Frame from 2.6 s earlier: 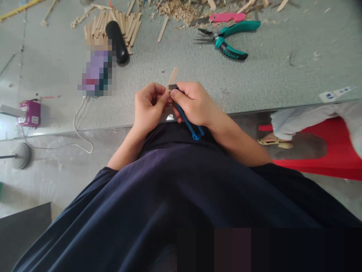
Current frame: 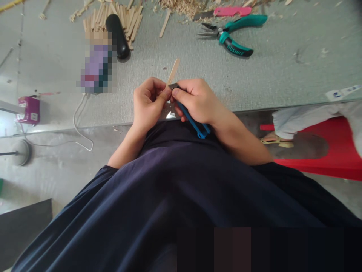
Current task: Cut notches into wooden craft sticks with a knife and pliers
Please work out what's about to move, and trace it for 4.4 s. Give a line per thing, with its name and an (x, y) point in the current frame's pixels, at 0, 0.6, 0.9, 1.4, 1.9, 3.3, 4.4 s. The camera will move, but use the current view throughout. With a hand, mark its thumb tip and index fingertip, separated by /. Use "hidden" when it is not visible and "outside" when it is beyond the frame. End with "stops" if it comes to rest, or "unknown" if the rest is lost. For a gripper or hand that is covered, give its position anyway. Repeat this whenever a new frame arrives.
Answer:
blue and black utility knife: (191, 114) (190, 115) (190, 115) (188, 119) (186, 116) (188, 116) (188, 123)

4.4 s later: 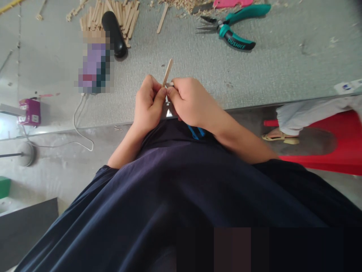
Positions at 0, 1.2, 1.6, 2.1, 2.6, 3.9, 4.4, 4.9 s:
blue and black utility knife: (188, 121) (188, 110) (187, 112) (187, 112) (187, 115) (190, 111) stops
left hand: (165, 89)/(160, 95) (169, 83)/(159, 96) (168, 81)/(162, 91) (167, 82)/(163, 89) (166, 84)/(164, 90) (170, 82)/(162, 93) (167, 79)/(160, 91) (167, 78)/(161, 90)
right hand: (163, 86)/(176, 99) (165, 79)/(171, 95) (164, 86)/(168, 99) (166, 87)/(168, 99) (167, 88)/(170, 100) (161, 85)/(168, 99) (161, 82)/(169, 98) (159, 85)/(168, 99)

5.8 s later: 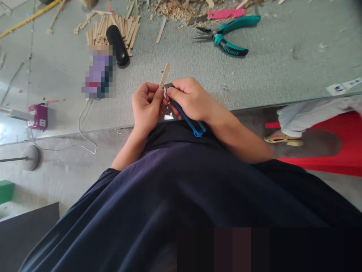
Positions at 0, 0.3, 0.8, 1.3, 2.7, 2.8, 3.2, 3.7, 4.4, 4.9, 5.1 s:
right hand: (165, 92)/(168, 102) (166, 91)/(168, 102) (164, 89)/(170, 101) (161, 91)/(168, 102) (161, 86)/(169, 102) (163, 84)/(170, 100) (163, 90)/(168, 103) stops

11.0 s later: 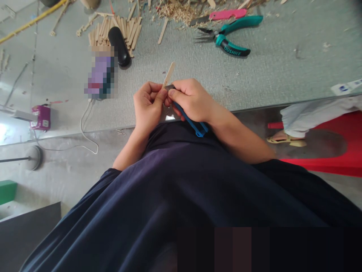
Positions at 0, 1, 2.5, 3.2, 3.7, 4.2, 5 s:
wooden craft stick: (167, 77) (172, 98) (163, 104) (163, 104) (162, 103) (157, 93) (164, 22)
blue and black utility knife: (188, 114) (202, 76) (183, 101) (182, 101) (200, 100) (206, 90) (204, 61)
left hand: (169, 86)/(165, 94) (162, 100)/(165, 101) (175, 118)/(167, 109) (175, 119)/(167, 106) (173, 114)/(166, 107) (170, 117)/(155, 91) (169, 49)/(172, 59)
right hand: (163, 93)/(170, 104) (175, 65)/(184, 81) (172, 105)/(182, 106) (173, 105)/(183, 106) (183, 107)/(184, 107) (167, 96)/(183, 90) (172, 48)/(183, 51)

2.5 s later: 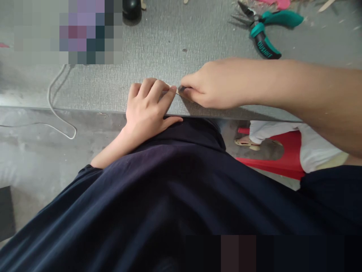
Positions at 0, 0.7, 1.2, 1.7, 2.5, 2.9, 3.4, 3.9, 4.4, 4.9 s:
wooden craft stick: (173, 91) (172, 91) (172, 89) (173, 74) outside outside outside outside outside outside
blue and black utility knife: (195, 93) (195, 93) (216, 96) (226, 86) (249, 48) (245, 53) (244, 41) (230, 59) (227, 71) hidden
left hand: (184, 112)/(175, 97) (184, 112)/(175, 95) (184, 107)/(174, 95) (182, 111)/(169, 71) (207, 12)/(210, 29) (234, 1)/(201, 41) outside/(191, 16) (235, 19)/(195, 17) (213, 19)/(193, 24) (221, 44)/(197, 29)
right hand: (181, 94)/(193, 99) (182, 94)/(195, 99) (191, 100)/(196, 101) (176, 82)/(199, 79) (217, 10)/(234, 21) (211, 23)/(222, 33) (217, 33)/(201, 3) (201, 77)/(182, 28) (199, 91)/(172, 54) unknown

